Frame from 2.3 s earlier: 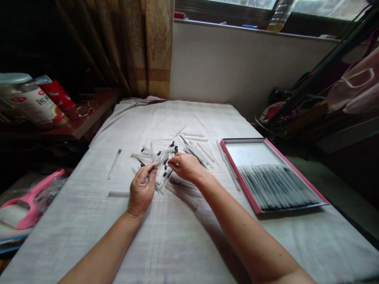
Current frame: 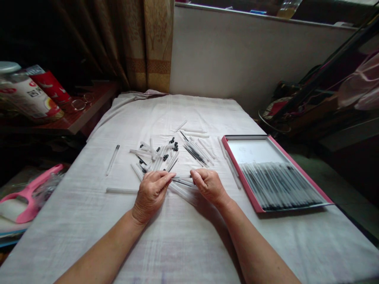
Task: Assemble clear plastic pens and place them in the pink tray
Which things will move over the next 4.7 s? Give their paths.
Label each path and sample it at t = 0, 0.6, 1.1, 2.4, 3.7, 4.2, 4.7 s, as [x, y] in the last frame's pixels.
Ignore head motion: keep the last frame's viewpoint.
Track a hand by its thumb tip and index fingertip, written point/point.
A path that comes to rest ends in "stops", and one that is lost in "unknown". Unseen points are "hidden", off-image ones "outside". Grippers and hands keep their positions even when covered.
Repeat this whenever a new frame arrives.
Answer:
clear plastic pen: [180, 177] [180, 175] [179, 174] [180, 175] [157, 170] [155, 161] [160, 164]
left hand: [169, 181]/[177, 174] [171, 181]/[177, 174] [169, 179]/[176, 173] [170, 180]/[176, 174] [162, 172]/[166, 170] [156, 168]/[160, 171] [160, 172]/[165, 174]
right hand: [191, 170]/[197, 187] [191, 174]/[190, 181] [191, 175]/[190, 173] [192, 174]/[191, 177] [184, 177]/[184, 187] [177, 156]/[177, 158] [174, 154]/[174, 157]

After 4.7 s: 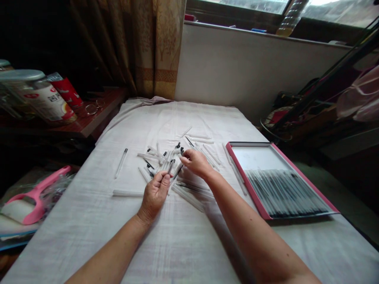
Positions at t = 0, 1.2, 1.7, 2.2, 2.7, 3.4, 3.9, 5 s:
clear plastic pen: [169, 168] [189, 183] [189, 188] [191, 183] [262, 173] [267, 190] [268, 190] hidden
clear pen cap: [179, 166] [197, 178] [195, 186] [198, 179] [267, 152] hidden hidden hidden
left hand: [169, 176]/[173, 178] [185, 191]/[188, 185] [186, 193]/[187, 189] [186, 190]/[188, 185] [185, 191]/[188, 186] [186, 192]/[189, 188] [186, 191]/[189, 189] [163, 173]/[165, 175]
right hand: [181, 159]/[181, 162] [196, 181]/[194, 176] [194, 188]/[193, 190] [194, 184]/[193, 181] [263, 152]/[259, 155] [260, 176]/[262, 178] [261, 177]/[263, 180] [187, 165]/[185, 164]

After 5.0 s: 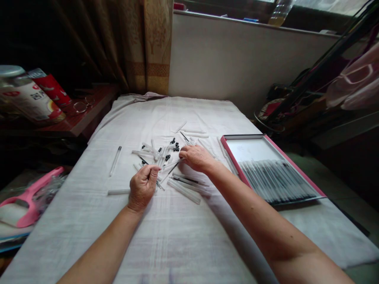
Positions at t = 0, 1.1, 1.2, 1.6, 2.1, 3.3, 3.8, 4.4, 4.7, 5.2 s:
clear plastic pen: hidden [165, 163] [167, 164] [170, 166] [153, 159] [177, 170] [178, 171] stops
black ink refill: hidden [188, 157] [193, 157] [195, 152] [158, 144] hidden hidden hidden hidden hidden
left hand: [157, 168]/[160, 170] [160, 170]/[161, 165] [162, 171]/[164, 166] [164, 173]/[166, 167] [152, 167]/[153, 162] [168, 175]/[172, 169] [169, 176]/[173, 171] stops
right hand: [182, 160]/[180, 159] [188, 160]/[184, 158] [192, 155]/[190, 151] [194, 150]/[196, 150] [177, 156]/[170, 147] [191, 166]/[188, 165] [190, 169]/[185, 167] [193, 168]/[192, 178] [192, 171]/[192, 176] [192, 172]/[192, 174]

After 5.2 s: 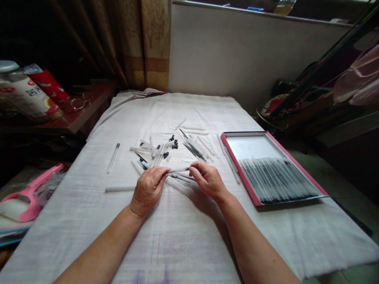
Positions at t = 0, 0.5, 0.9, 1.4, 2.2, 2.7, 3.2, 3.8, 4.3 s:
clear plastic pen: [178, 170] [177, 170] [177, 170] [177, 171] [160, 170] [133, 178] [145, 173] [150, 167] [154, 165]
left hand: [167, 175]/[171, 170] [166, 175]/[170, 170] [167, 175]/[171, 170] [166, 175]/[170, 170] [162, 166]/[161, 163] [138, 167]/[142, 167] [147, 177]/[151, 176] [152, 178]/[155, 169] [152, 174]/[157, 173]
right hand: [190, 170]/[189, 172] [189, 171]/[187, 169] [189, 171]/[187, 172] [188, 169]/[190, 179] [180, 172]/[181, 184] [197, 171]/[196, 172] [188, 177]/[184, 171] [192, 176]/[189, 170] [170, 156]/[173, 154]

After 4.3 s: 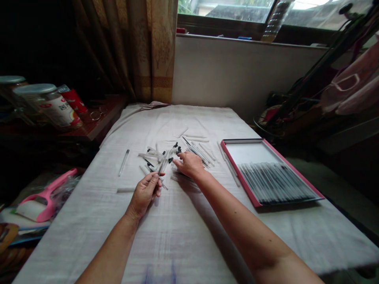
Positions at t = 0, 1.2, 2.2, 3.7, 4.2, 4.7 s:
clear plastic pen: [162, 167] [178, 181] [178, 185] [296, 166] [294, 179] [295, 180]
clear pen cap: hidden [188, 174] [183, 183] [287, 150] hidden hidden
left hand: [161, 175]/[164, 175] [173, 189]/[178, 183] [174, 192]/[180, 185] [176, 191]/[179, 189] stops
right hand: [175, 160]/[178, 159] [186, 174]/[185, 174] [184, 181]/[180, 185] [286, 156]/[287, 155] [282, 169]/[283, 168] [285, 176]/[286, 177]

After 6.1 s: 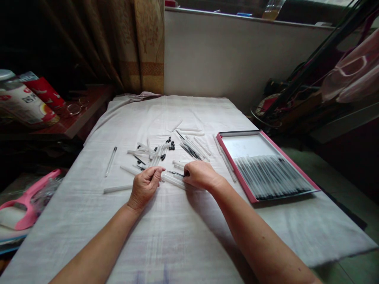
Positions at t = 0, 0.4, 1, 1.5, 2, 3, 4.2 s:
clear pen barrel: [181, 166] [181, 166] [184, 166] [184, 161] [182, 163] [167, 175] [132, 164]
black ink refill: [179, 174] [182, 165] [150, 168] [157, 171] [166, 171] [154, 177] hidden
left hand: [161, 170]/[165, 171] [165, 176]/[169, 172] [156, 168]/[155, 170] [160, 172]/[164, 169] [161, 177]/[168, 169] [156, 179]/[155, 160] [135, 165]/[142, 164]
right hand: [186, 179]/[186, 178] [182, 170]/[181, 173] [189, 169]/[188, 170] [190, 165]/[189, 166] [191, 163]/[186, 162] [178, 174]/[172, 174] [167, 158]/[163, 158]

